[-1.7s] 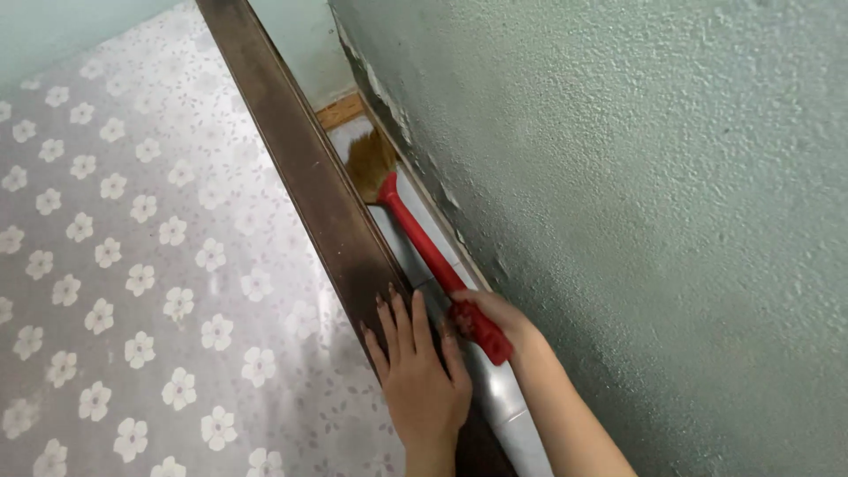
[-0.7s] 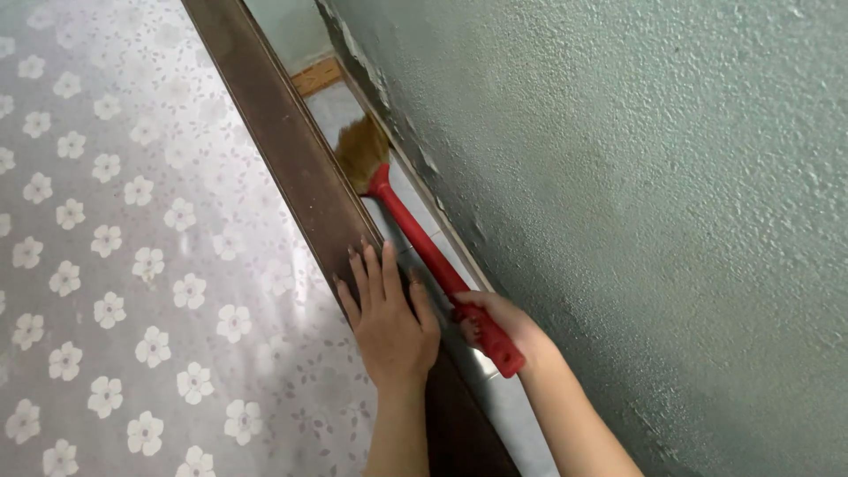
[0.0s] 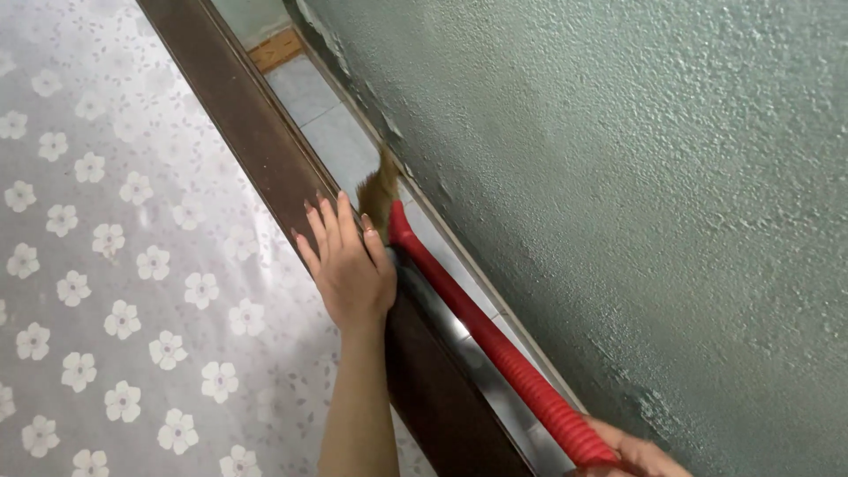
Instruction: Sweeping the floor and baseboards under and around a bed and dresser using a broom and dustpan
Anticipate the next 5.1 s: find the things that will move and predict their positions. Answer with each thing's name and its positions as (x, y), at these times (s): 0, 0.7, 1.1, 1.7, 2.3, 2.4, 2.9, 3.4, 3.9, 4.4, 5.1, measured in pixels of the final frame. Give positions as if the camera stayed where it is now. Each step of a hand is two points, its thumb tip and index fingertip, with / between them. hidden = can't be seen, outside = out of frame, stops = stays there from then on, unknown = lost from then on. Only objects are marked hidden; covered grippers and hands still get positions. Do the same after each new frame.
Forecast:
red-handled straw broom: (450, 291) (394, 235) (403, 236) (457, 302) (514, 370) (512, 363) (495, 298) (521, 389) (578, 381) (570, 420) (589, 460)
left hand: (366, 230)/(340, 194) (370, 233)/(339, 196) (374, 233)/(342, 195) (377, 227)/(340, 195) (374, 226)/(335, 191) (416, 266)/(376, 225) (470, 345)/(440, 300) (469, 350)/(442, 299) (468, 345)/(437, 292) (467, 341)/(438, 291) (462, 340)/(433, 289)
right hand: (581, 463)/(567, 419) (421, 280)/(419, 293) (415, 273)/(422, 249) (509, 363)/(496, 332) outside/(569, 435) outside/(566, 424) (569, 447)/(555, 361) outside/(577, 424) outside/(653, 461) outside outside

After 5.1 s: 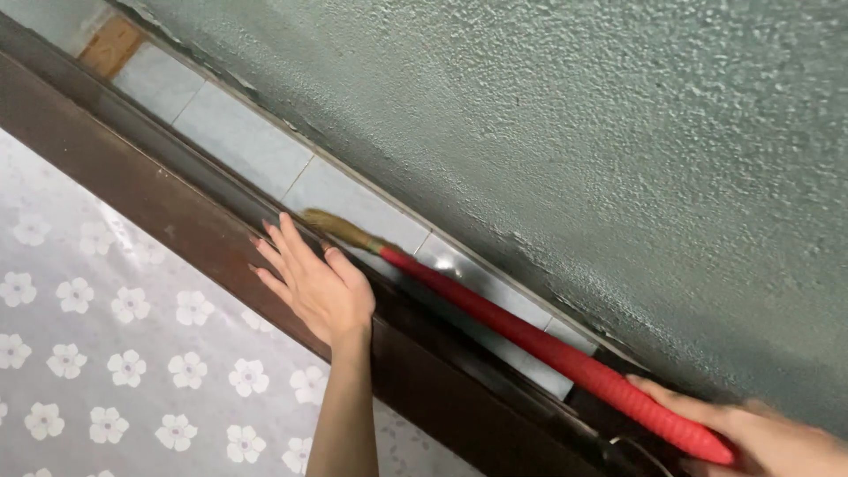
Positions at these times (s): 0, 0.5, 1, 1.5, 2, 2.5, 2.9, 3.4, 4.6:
red-handled straw broom: (504, 325) (529, 366) (591, 335) (563, 373) (621, 338) (586, 399) (576, 363) (507, 338) (449, 255)
left hand: (331, 257)/(281, 219) (330, 253)/(279, 218) (341, 280)/(292, 246) (408, 334)/(374, 298) (413, 327)/(377, 296) (408, 329)/(375, 297) (409, 332)/(379, 299) stops
right hand: (680, 471)/(637, 382) outside/(618, 407) outside/(758, 418) (704, 470)/(673, 426) outside outside/(687, 472) outside/(747, 448) (604, 418)/(587, 398) (543, 339)/(532, 304)

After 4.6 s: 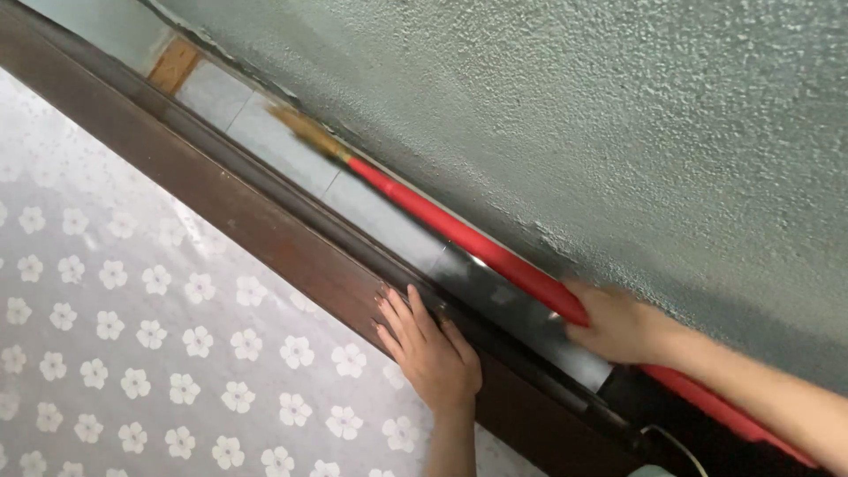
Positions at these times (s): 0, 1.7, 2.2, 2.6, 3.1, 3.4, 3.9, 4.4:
red-handled straw broom: (477, 246) (673, 433) (670, 427) (667, 421) (663, 415) (629, 334) (616, 352) (563, 316)
right hand: (568, 325)/(558, 293) outside unknown

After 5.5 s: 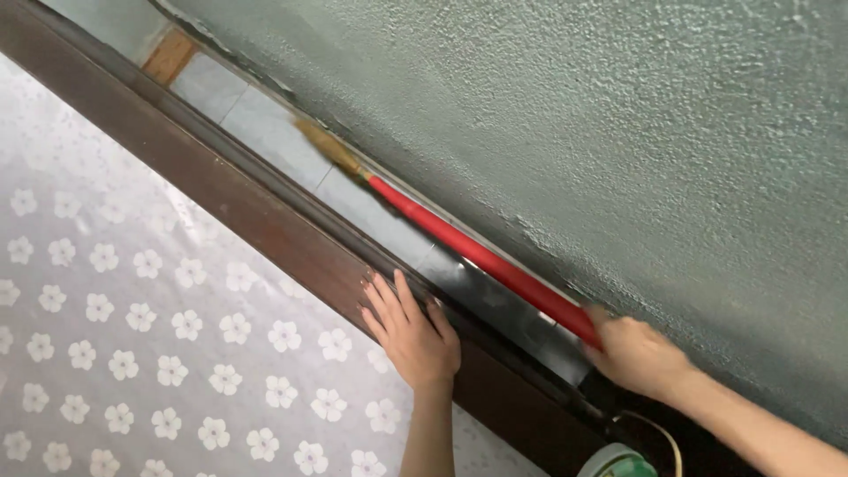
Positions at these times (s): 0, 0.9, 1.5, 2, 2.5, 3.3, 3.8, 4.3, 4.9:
red-handled straw broom: (477, 254) (486, 252) (498, 278) (531, 295) (570, 329) (290, 244) (96, 459) outside outside
left hand: (432, 303)/(398, 272) (437, 303)/(397, 269) (427, 302)/(392, 273) (423, 296)/(388, 270) (385, 353)/(352, 315) outside outside outside unknown
right hand: (585, 348)/(587, 318) (568, 329)/(569, 300) (610, 338)/(595, 314) (698, 436)/(684, 381) outside/(781, 473) outside unknown

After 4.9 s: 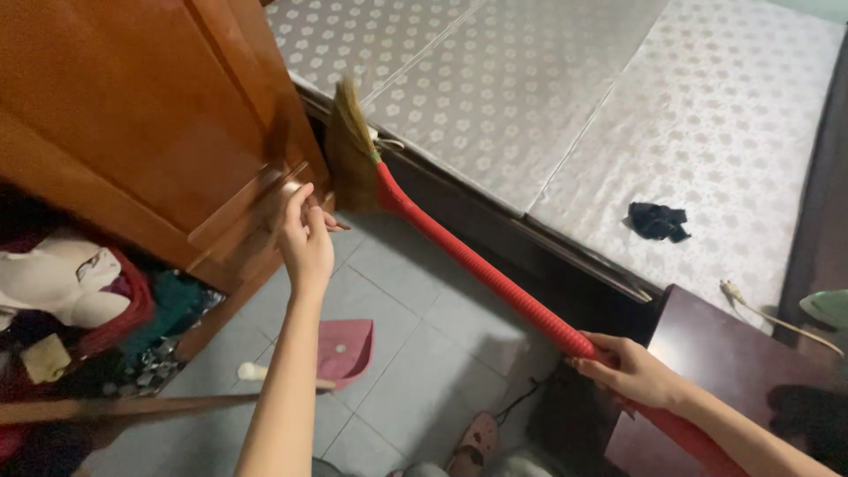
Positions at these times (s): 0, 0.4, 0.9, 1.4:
red-handled straw broom: (484, 272) (468, 359) (506, 337) (481, 328)
left hand: (312, 212)/(311, 185) (316, 314)/(316, 293) (359, 338)/(363, 322) (388, 305)/(391, 297)
right hand: (579, 365)/(564, 344) (498, 417)/(513, 421) (503, 382)/(508, 389) (454, 364)/(460, 367)

